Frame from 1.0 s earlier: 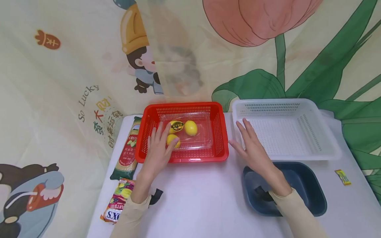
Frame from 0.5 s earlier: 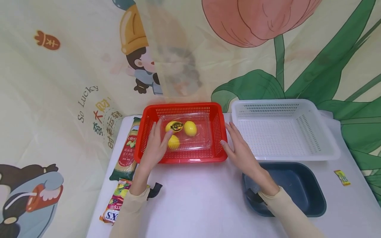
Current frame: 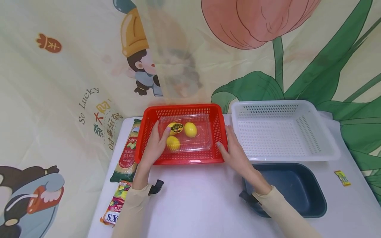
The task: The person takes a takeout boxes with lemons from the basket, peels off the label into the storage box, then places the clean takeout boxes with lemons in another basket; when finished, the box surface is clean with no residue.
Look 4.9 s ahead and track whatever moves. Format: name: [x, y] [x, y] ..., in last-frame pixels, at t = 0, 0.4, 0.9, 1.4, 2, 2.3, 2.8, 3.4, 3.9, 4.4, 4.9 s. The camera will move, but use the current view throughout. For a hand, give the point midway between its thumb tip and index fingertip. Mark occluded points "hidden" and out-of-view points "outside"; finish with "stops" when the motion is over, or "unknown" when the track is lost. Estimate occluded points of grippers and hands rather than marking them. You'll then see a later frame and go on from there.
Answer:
clear plastic takeout box with lemons: [185, 133] [185, 133] [185, 133] [185, 133] [186, 133] [187, 133] [187, 132] [187, 131] [183, 127] [179, 129] [176, 138]
round black and gold sticker label: [177, 128] [177, 128] [176, 127] [177, 127] [178, 128] [179, 128] [179, 126] [179, 126] [174, 121] [168, 122] [164, 133]
left hand: [163, 125] [160, 125] [161, 126] [163, 126] [167, 128] [165, 129] [164, 126] [162, 124] [156, 121] [150, 121] [144, 129]

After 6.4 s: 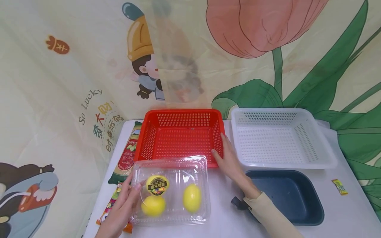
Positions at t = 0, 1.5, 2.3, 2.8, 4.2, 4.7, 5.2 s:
clear plastic takeout box with lemons: [170, 190] [184, 203] hidden hidden [184, 203] stops
round black and gold sticker label: [158, 186] [175, 197] [174, 196] [174, 196] hidden [173, 195] [172, 196]
left hand: [137, 176] [157, 186] unknown
right hand: [216, 141] [216, 141] [216, 141] [214, 139] [166, 203] [166, 203] [169, 199]

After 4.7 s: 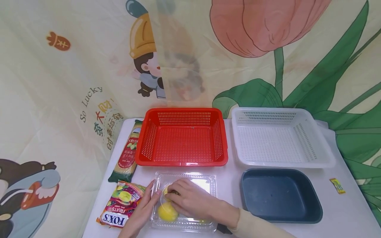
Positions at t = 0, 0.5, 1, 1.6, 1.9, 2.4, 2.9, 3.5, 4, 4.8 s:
round black and gold sticker label: [174, 193] [173, 194] [172, 195] [172, 196] [172, 196] [172, 197] [173, 198] [175, 198] [182, 196] [236, 167]
right hand: [167, 202] [171, 197] [168, 195] [168, 195] [169, 197] [168, 197] [170, 198] [174, 198] [181, 196] [238, 167]

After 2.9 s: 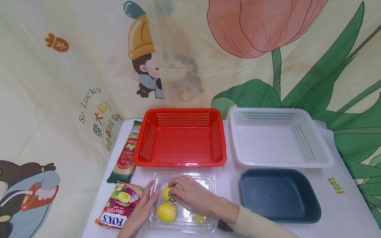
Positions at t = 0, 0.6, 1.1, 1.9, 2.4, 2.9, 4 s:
round black and gold sticker label: [172, 198] [174, 198] [181, 197] [234, 168] [261, 165] [267, 180] [266, 187]
right hand: [169, 198] [172, 199] [180, 197] [236, 167] [264, 163] [267, 176] [264, 185]

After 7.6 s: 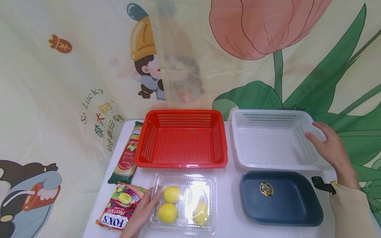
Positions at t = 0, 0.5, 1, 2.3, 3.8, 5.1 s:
clear plastic takeout box with lemons: [184, 204] [184, 204] [184, 203] [185, 204] [189, 200] [221, 156]
left hand: [157, 188] [157, 187] [157, 187] [158, 182] [160, 170] [191, 130]
right hand: [311, 128] [315, 132] [320, 135] stops

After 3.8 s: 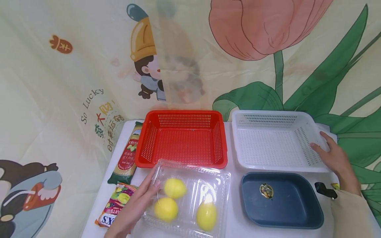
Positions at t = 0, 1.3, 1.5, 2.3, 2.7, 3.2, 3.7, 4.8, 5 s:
clear plastic takeout box with lemons: [188, 200] [220, 156] [228, 153] [253, 135] [261, 129] [272, 133] [279, 130] [276, 135] [276, 135]
left hand: [159, 171] [190, 130] [197, 126] [220, 114] [228, 112] [241, 116] [246, 116] [249, 121] [249, 122]

